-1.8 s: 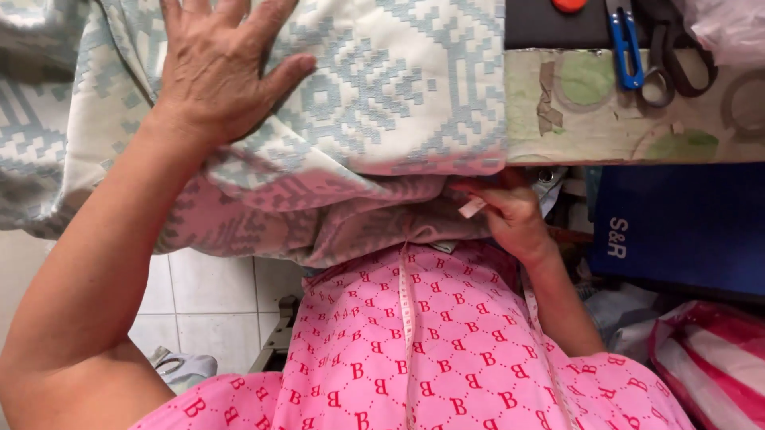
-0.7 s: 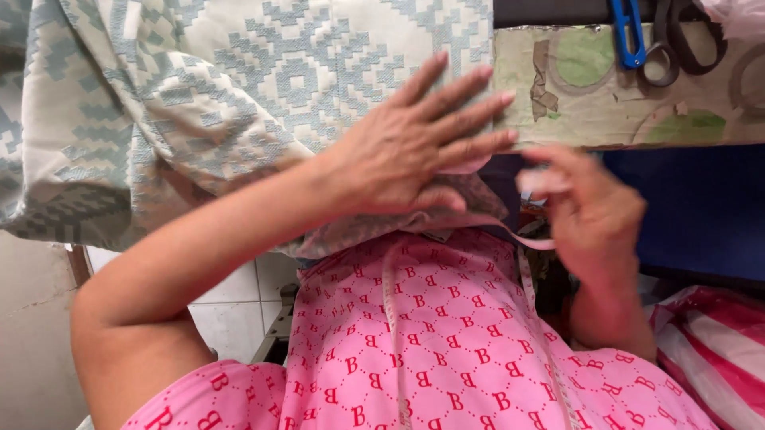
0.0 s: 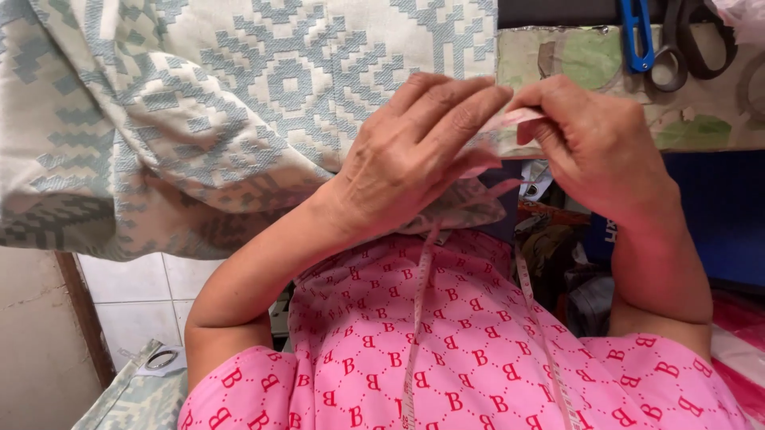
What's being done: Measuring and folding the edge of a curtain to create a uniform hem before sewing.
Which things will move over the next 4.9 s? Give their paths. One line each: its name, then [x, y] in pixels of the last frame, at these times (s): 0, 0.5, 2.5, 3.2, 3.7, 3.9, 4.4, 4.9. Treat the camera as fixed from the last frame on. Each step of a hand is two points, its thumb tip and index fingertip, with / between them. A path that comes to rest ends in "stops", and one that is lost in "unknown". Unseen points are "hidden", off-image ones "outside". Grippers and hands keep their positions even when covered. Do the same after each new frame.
white and blue patterned curtain: [263, 119] [267, 117] [267, 117] [267, 117] [267, 117] [254, 102] [256, 75] [260, 115]
pink measuring tape: [433, 236] [510, 168] [555, 134] [509, 163] [562, 123] [488, 166] [441, 187] [436, 209]
round red tailor's chalk: hidden hidden [552, 15] [472, 96] [543, 20] outside stops
left hand: [493, 154]/[498, 90] [486, 108]/[478, 99] [478, 148]/[490, 102] [486, 155]/[483, 111] [512, 158]/[486, 112] [480, 122]/[467, 119] [441, 112]/[444, 89] [436, 123]/[435, 100]
right hand: [529, 113]/[516, 106] [513, 90]/[512, 86] outside/[566, 39] [466, 63]/[460, 58] outside [497, 112]/[489, 63] [498, 112]/[476, 99] [480, 116]/[466, 105]

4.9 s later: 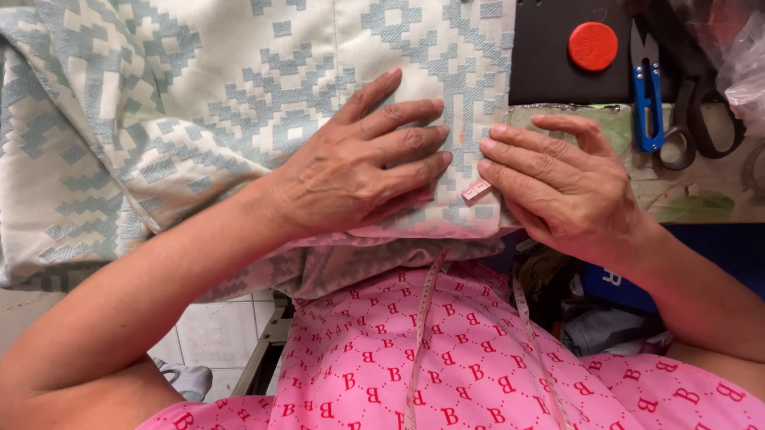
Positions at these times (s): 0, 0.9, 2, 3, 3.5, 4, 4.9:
white and blue patterned curtain: [263, 131] outside [277, 166] [271, 144] [214, 161] [247, 172] [238, 170]
pink measuring tape: [433, 275] [450, 187] [457, 273] [410, 356] [388, 369] stops
left hand: [442, 188]/[445, 159] [446, 44]/[453, 13] unknown
right hand: [490, 181]/[478, 166] [502, 31]/[497, 23] [530, 47]/[520, 49] [429, 285]/[429, 285] [435, 314]/[432, 318] [487, 266]/[477, 265] [445, 257]/[430, 263]

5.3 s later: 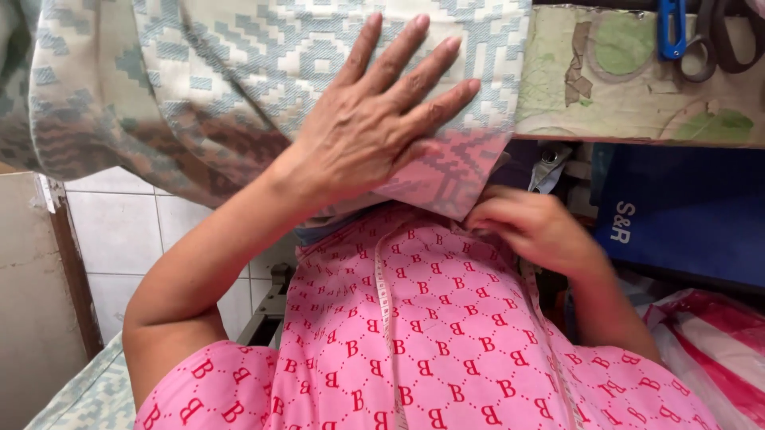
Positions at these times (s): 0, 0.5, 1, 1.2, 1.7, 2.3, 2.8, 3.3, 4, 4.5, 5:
white and blue patterned curtain: [263, 96] [284, 91] [294, 84] [294, 84] [294, 84] [294, 84] [294, 84] [294, 84] [294, 84] [294, 84] [276, 56]
pink measuring tape: [382, 269] [495, 172] [509, 145] [521, 137] [530, 132] [532, 130] [583, 62] [577, 72] [406, 244] [554, 65] [522, 127]
round red tailor's chalk: hidden hidden hidden hidden hidden hidden hidden outside [507, 66] outside outside
left hand: [446, 141]/[479, 80] [518, 157]/[514, 84] [506, 120]/[490, 61] [500, 104]/[487, 65] [512, 115]/[509, 75] [533, 128]/[519, 69] [544, 147]/[518, 77] [540, 144]/[514, 79] [534, 140]/[515, 86] [525, 144]/[506, 102] [484, 66]/[474, 5]
right hand: [483, 221]/[474, 227] [568, 18]/[562, 25] [533, 56]/[523, 51] [542, 52]/[544, 49] [549, 67]/[549, 74] [543, 67]/[547, 78] unknown

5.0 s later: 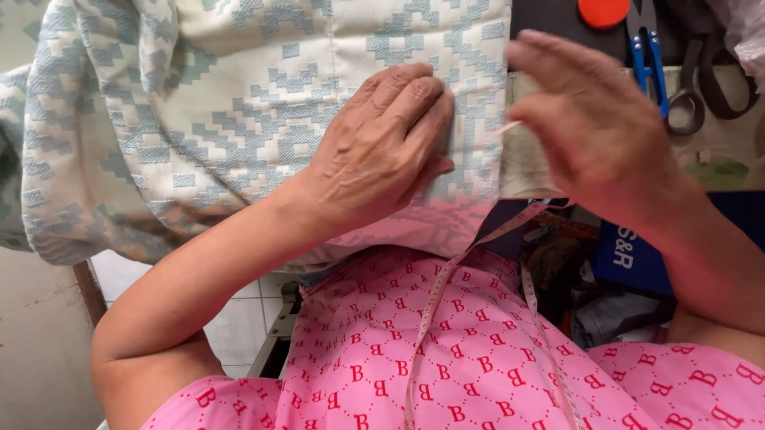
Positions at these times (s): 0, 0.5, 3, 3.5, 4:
white and blue patterned curtain: [263, 125] [259, 99] [291, 150] [282, 168] [298, 202]
pink measuring tape: [502, 229] [509, 186] [441, 292] [447, 405] [447, 405]
left hand: [463, 156]/[449, 94] [445, 162]/[445, 113] [268, 74]/[242, 12] unknown
right hand: [519, 112]/[510, 108] [493, 131]/[482, 109] [516, 240]/[501, 228] [449, 314]/[443, 312] [435, 253]/[428, 247]

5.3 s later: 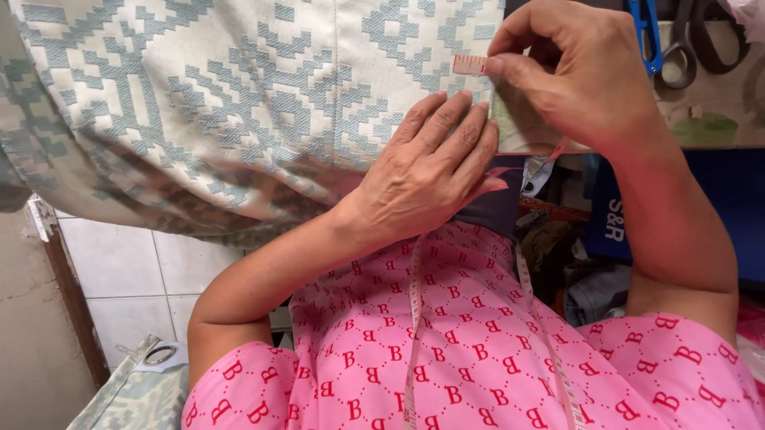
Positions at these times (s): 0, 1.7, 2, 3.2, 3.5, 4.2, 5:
white and blue patterned curtain: [257, 113] [257, 113] [257, 113] [257, 113] [234, 64] [232, 15] outside
pink measuring tape: [478, 66] [559, 67] [542, 67] [525, 58] [489, 163] [486, 89] [498, 67]
round red tailor's chalk: hidden hidden [574, 0] hidden outside stops
left hand: [513, 178]/[493, 124] [530, 171]/[486, 79] [527, 166]/[485, 81] [528, 175]/[488, 81] [439, 99]/[462, 71] [448, 103]/outside [458, 37]/outside

